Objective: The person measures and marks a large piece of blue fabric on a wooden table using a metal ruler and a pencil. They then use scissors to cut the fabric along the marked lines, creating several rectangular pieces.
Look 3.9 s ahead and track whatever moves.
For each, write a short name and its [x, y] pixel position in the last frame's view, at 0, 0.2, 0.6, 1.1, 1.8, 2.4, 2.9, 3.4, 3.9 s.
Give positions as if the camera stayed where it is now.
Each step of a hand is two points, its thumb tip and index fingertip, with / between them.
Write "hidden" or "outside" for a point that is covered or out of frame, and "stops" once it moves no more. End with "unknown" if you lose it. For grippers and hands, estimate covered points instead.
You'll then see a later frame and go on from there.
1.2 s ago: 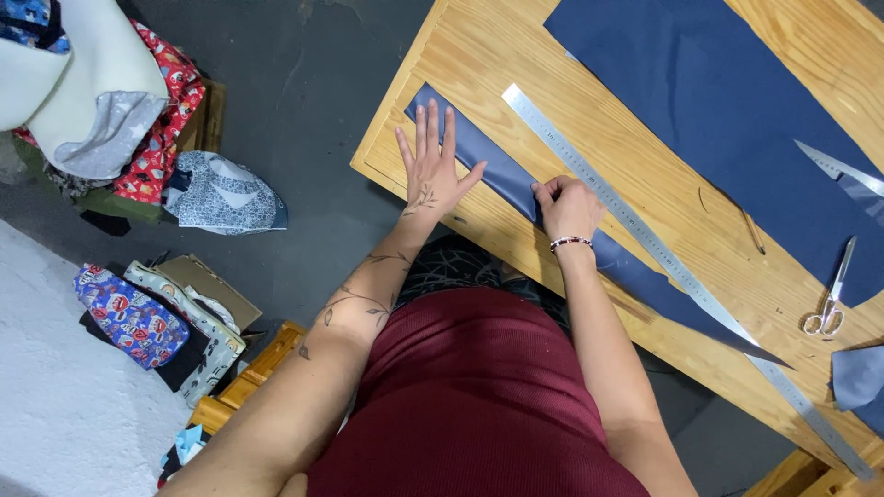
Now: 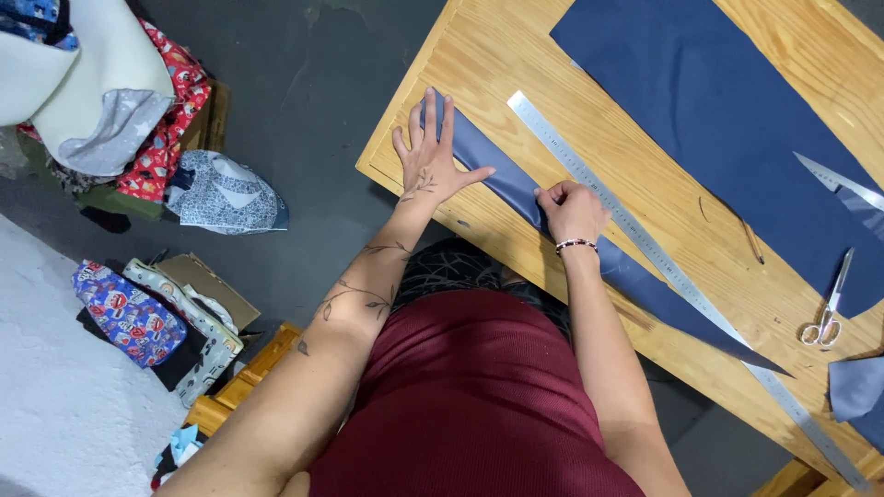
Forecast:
narrow blue fabric strip: [594, 243] [597, 244] [587, 251] [550, 240] [573, 242] [590, 238] stops
long metal ruler: [677, 276] [677, 276] [677, 276] [677, 276] [677, 276] [677, 276] [692, 263] [676, 262] [663, 254]
left hand: [495, 169]/[447, 97] [495, 169]/[440, 97] [489, 157]/[446, 98] [527, 214]/[533, 174] [548, 221]/[542, 159] [556, 205]/[559, 154] [543, 219]/[550, 173] [527, 197]/[531, 173] [520, 175]/[514, 135]
right hand: [536, 191]/[546, 208] [536, 191]/[546, 208] [534, 200]/[549, 205] [571, 246]/[599, 238] [675, 302]/[724, 318] [689, 274]/[727, 271] [661, 227]/[685, 219] [633, 224]/[649, 208] [597, 218]/[599, 202]

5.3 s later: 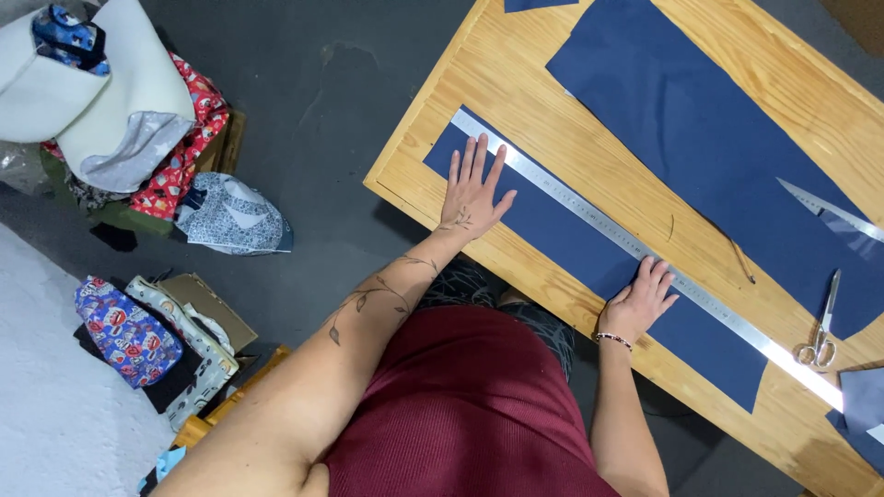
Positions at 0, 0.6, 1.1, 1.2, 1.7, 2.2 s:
long metal ruler: [663, 271] [696, 283] [744, 305] [749, 310] [782, 332] [741, 319]
left hand: [515, 189]/[506, 146] [519, 193]/[509, 149] [525, 196]/[519, 152] [531, 196]/[520, 153] [587, 204]/[535, 162] [578, 205]/[531, 161]
right hand: [634, 283]/[651, 255] [635, 285]/[652, 257] [633, 284]/[652, 258] [633, 283]/[652, 259] [654, 293]/[663, 282] [746, 274]/[759, 269]

